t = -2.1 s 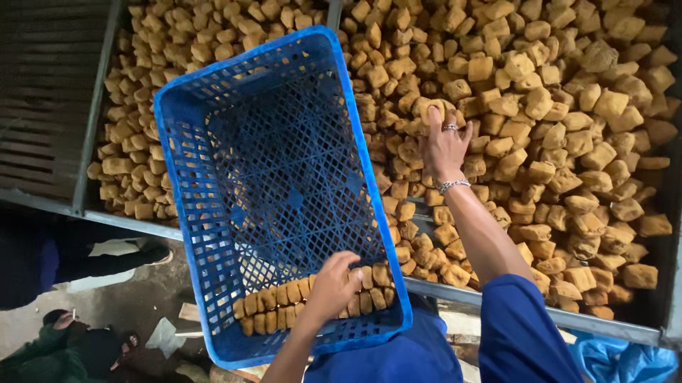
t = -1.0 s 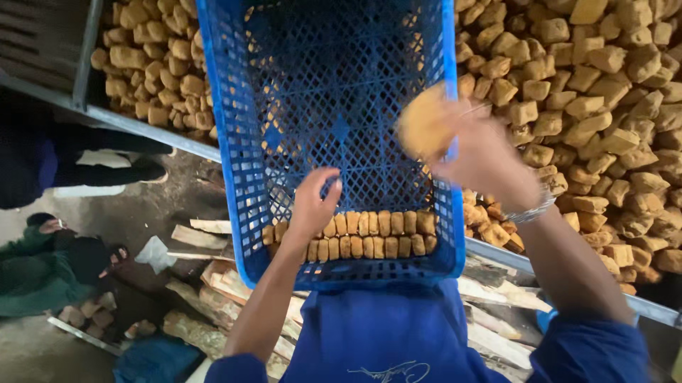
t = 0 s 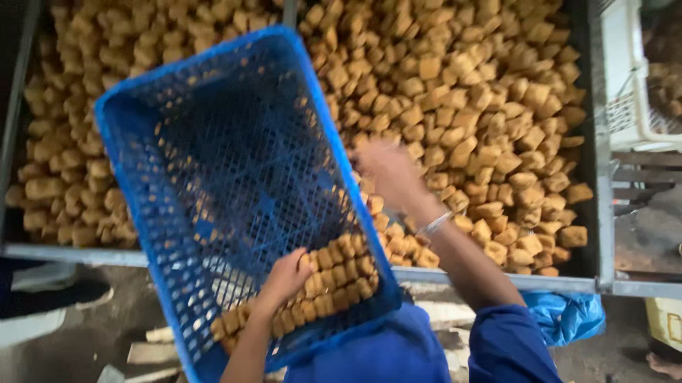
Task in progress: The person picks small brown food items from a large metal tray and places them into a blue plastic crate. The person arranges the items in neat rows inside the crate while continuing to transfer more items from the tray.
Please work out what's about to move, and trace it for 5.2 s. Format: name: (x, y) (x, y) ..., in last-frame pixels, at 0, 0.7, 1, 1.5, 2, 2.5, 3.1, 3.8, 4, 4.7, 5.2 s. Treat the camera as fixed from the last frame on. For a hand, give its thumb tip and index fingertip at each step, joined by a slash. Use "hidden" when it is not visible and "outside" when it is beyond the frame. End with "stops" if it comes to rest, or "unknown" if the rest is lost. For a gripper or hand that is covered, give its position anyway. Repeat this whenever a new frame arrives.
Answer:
handful of fried tofu cubes: hidden (462, 87) (464, 65) (466, 56) (446, 74) (412, 90) (378, 94) (289, 197) (265, 253) (277, 265) (305, 255)
left hand: (311, 262)/(305, 249) (316, 267)/(303, 252) (316, 267)/(301, 252) (319, 264)/(305, 248) (321, 263)/(307, 248) (316, 265)/(305, 247) (313, 263)/(302, 246) (260, 242)/(259, 233) (255, 249)/(255, 246) (271, 264)/(273, 265) (261, 275)/(258, 276)
right hand: (372, 168)/(367, 162) (452, 104)/(463, 89) (455, 87)/(465, 64) (455, 78)/(465, 44) (429, 101)/(443, 67) (414, 116)/(403, 83) (379, 121)/(370, 94) (312, 221)/(287, 196) (296, 259)/(266, 247) (288, 260)/(278, 250) (468, 131)/(470, 116)

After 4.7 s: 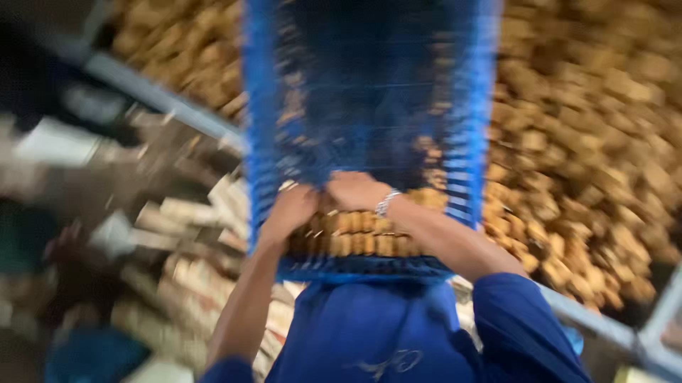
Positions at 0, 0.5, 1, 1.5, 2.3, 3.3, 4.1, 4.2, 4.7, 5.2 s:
handful of fried tofu cubes: (325, 200) (356, 202) stops
handful of fried tofu cubes: hidden (592, 143) (562, 114) (440, 105) (331, 200) (272, 208) stops
handful of fried tofu cubes: hidden hidden hidden hidden hidden (577, 169) (579, 136) (578, 136) (507, 148) (531, 155)
left hand: (312, 197)/(311, 198) (299, 202)/(294, 203) (301, 202)/(289, 191) (276, 190)/(273, 182) (309, 196)/(297, 183) (399, 210)/(392, 196) (394, 212)/(388, 197) stops
right hand: (333, 200)/(327, 187) (567, 150)/(578, 135) (525, 133)/(543, 110) (423, 129)/(433, 107) (336, 198)/(329, 179) (562, 181)/(565, 170) (561, 147)/(581, 132) (564, 149)/(578, 132) (503, 149)/(517, 137) (524, 168)/(532, 150)

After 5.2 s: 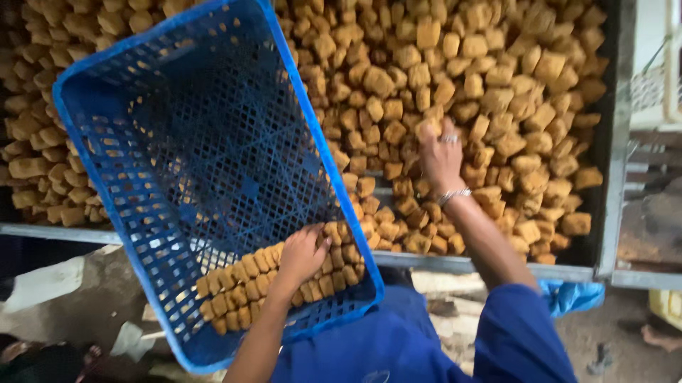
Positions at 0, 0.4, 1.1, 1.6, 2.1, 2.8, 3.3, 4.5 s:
handful of fried tofu cubes: (432, 128) (469, 100) (515, 45) (469, 59) (305, 158) (319, 225) (317, 218) (317, 218)
left hand: (328, 241)/(320, 226) (327, 238)/(319, 223) (327, 238)/(319, 224) (327, 243)/(319, 227) (248, 225)/(246, 215) (292, 224)/(289, 215) (295, 233)/(290, 216) (292, 235)/(286, 218)
right hand: (432, 142)/(428, 125) (461, 110)/(467, 90) (490, 70)/(513, 38) (459, 88)/(480, 43) (340, 170)/(345, 168) (315, 226)/(320, 219) (434, 160)/(436, 150) (490, 198)/(505, 177)

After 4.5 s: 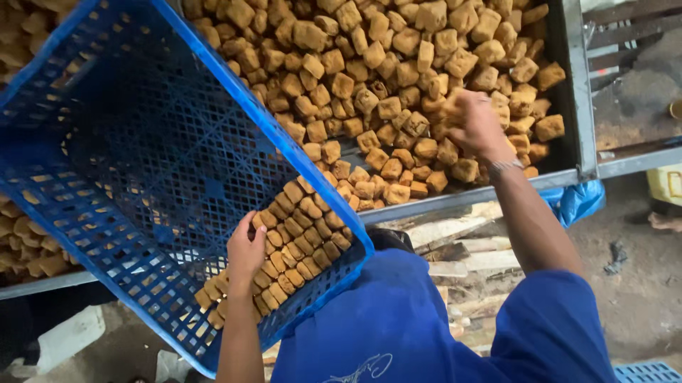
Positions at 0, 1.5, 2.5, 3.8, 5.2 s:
handful of fried tofu cubes: (452, 109) (381, 119) (235, 155) (240, 227) (240, 227)
left hand: (263, 228)/(253, 213) (261, 232)/(250, 215) (208, 235)/(202, 227) (213, 270)/(205, 257) (256, 261)/(230, 251)
right hand: (452, 134)/(461, 108) (376, 139)/(383, 116) (253, 191)/(244, 168) (247, 96)/(240, 90) (202, 266)/(195, 259)

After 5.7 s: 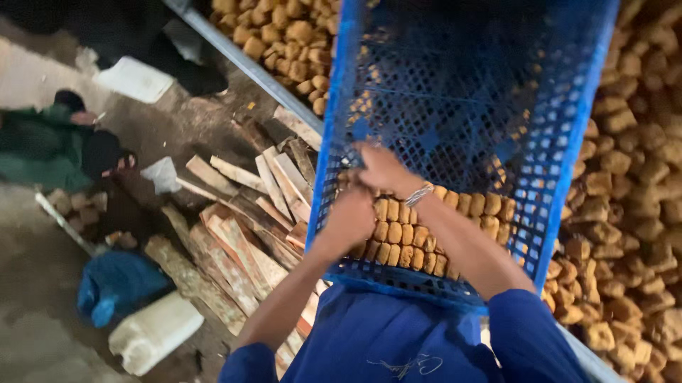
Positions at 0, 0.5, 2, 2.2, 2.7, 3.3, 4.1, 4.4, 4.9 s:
handful of fried tofu cubes: (355, 177) (378, 191) (349, 185) stops
handful of fried tofu cubes: hidden hidden outside outside outside (661, 197) (645, 193) (674, 166) outside
left hand: (366, 206)/(365, 200) (376, 188)/(370, 190) (453, 211)/(449, 189) (453, 211)/(450, 189) (452, 211)/(451, 189) (447, 213)/(446, 189) (445, 210)/(445, 187) (446, 211)/(445, 186) (453, 199)/(452, 179)
right hand: (359, 171)/(357, 148) (410, 209)/(410, 182) outside outside outside (628, 193)/(667, 195) (628, 208)/(666, 191) (626, 167)/outside (634, 142)/outside

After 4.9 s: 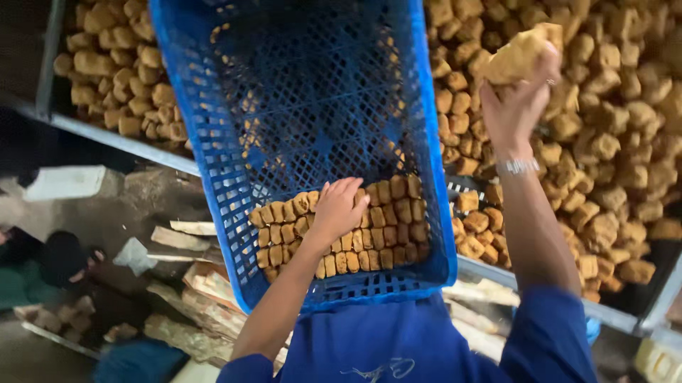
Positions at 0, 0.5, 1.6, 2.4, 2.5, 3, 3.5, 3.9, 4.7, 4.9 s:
handful of fried tofu cubes: (522, 55) (378, 168) stops
handful of fried tofu cubes: hidden hidden outside (647, 81) (648, 84) (626, 46) (617, 28) (614, 23) outside outside
left hand: (365, 193)/(359, 174) (355, 157)/(355, 162) (363, 174)/(349, 160) (364, 180)/(347, 165) (365, 180)/(348, 166) (364, 180)/(350, 167) (362, 178)/(347, 165) (362, 178)/(347, 165) (353, 178)/(340, 162) (335, 171)/(327, 161)
right hand: (484, 83)/(544, 44) (390, 174)/(372, 163) outside (620, 106)/(656, 80) (622, 106)/(657, 81) (586, 66)/(645, 42) (602, 53)/(655, 2) (590, 54)/(646, 6) outside (486, 27)/outside

